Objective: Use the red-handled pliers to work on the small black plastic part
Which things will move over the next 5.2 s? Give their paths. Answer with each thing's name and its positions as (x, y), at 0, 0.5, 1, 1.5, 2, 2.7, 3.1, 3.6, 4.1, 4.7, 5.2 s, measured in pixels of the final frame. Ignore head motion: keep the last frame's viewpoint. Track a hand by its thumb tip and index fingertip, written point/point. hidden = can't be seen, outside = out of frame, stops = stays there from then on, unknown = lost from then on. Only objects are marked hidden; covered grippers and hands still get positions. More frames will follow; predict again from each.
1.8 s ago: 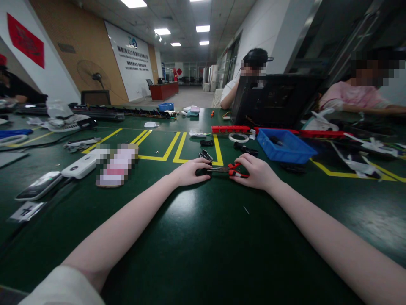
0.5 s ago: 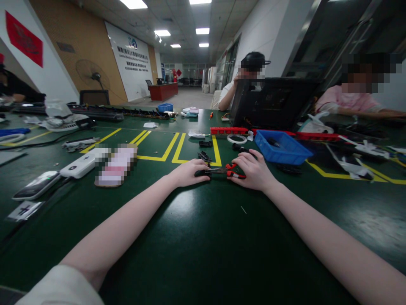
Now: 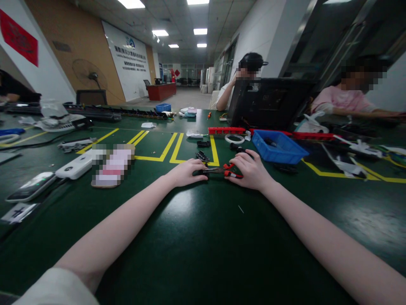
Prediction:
right hand: (227, 175)/(229, 164) (227, 177)/(229, 166) (230, 174)/(228, 162) (229, 174)/(228, 163) (228, 176)/(229, 165) (232, 171)/(230, 163) (234, 172)/(230, 164) stops

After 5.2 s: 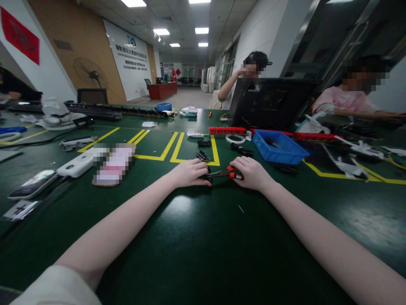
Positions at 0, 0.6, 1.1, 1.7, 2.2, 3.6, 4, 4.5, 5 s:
left hand: (211, 185)/(206, 176) (212, 185)/(207, 175) (211, 184)/(206, 175) (212, 184)/(207, 174) (212, 184)/(207, 175) (211, 183)/(207, 174) (210, 183)/(209, 171) (210, 187)/(214, 170) (211, 186)/(215, 165)

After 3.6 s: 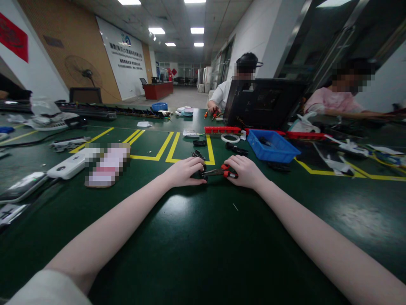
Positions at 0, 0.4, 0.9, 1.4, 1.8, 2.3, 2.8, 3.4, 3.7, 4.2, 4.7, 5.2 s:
left hand: (206, 182)/(202, 173) (205, 182)/(204, 170) (205, 186)/(208, 169) (206, 184)/(210, 164) (205, 185)/(211, 163) (206, 186)/(207, 166) (203, 178)/(207, 162) (206, 180)/(199, 172) (205, 178)/(204, 169) (205, 176)/(208, 169) (204, 176)/(204, 173) (203, 177)/(209, 170)

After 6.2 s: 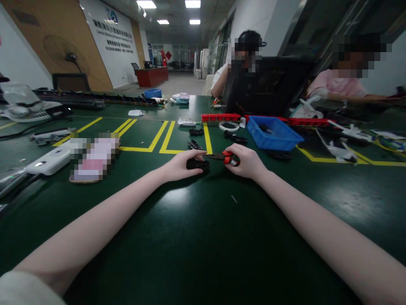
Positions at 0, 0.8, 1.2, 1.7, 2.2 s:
red-handled needle-nose pliers: (225, 158) (265, 197) (269, 213) (268, 206) (264, 217)
small black plastic part: (197, 164) (206, 176) (212, 184) (214, 188) (211, 188)
thin metal pin: (234, 198) (234, 198) (233, 200) (231, 193) (225, 207)
left hand: (201, 171)/(207, 152) (210, 183)/(218, 165) (219, 196)/(226, 174) (219, 201)/(232, 176) (210, 198)/(224, 171)
right hand: (226, 162)/(223, 155) (266, 206)/(268, 192) (268, 220)/(275, 207) (268, 215)/(272, 203) (268, 224)/(268, 208)

